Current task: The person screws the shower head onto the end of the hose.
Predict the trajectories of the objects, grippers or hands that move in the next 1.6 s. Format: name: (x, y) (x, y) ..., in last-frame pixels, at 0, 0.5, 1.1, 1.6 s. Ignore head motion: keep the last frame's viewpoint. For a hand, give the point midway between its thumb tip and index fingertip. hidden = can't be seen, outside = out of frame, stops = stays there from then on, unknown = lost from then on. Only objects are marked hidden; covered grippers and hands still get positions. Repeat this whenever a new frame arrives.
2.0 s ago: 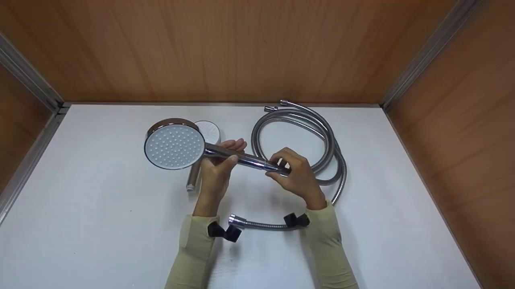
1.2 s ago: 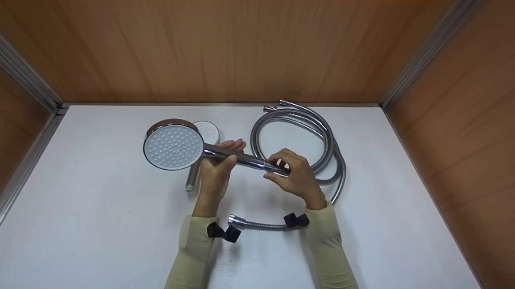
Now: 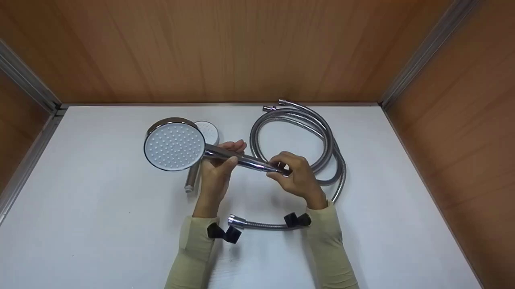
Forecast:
chrome shower head with dotted face: (198, 149) (198, 149) (205, 136) (216, 132)

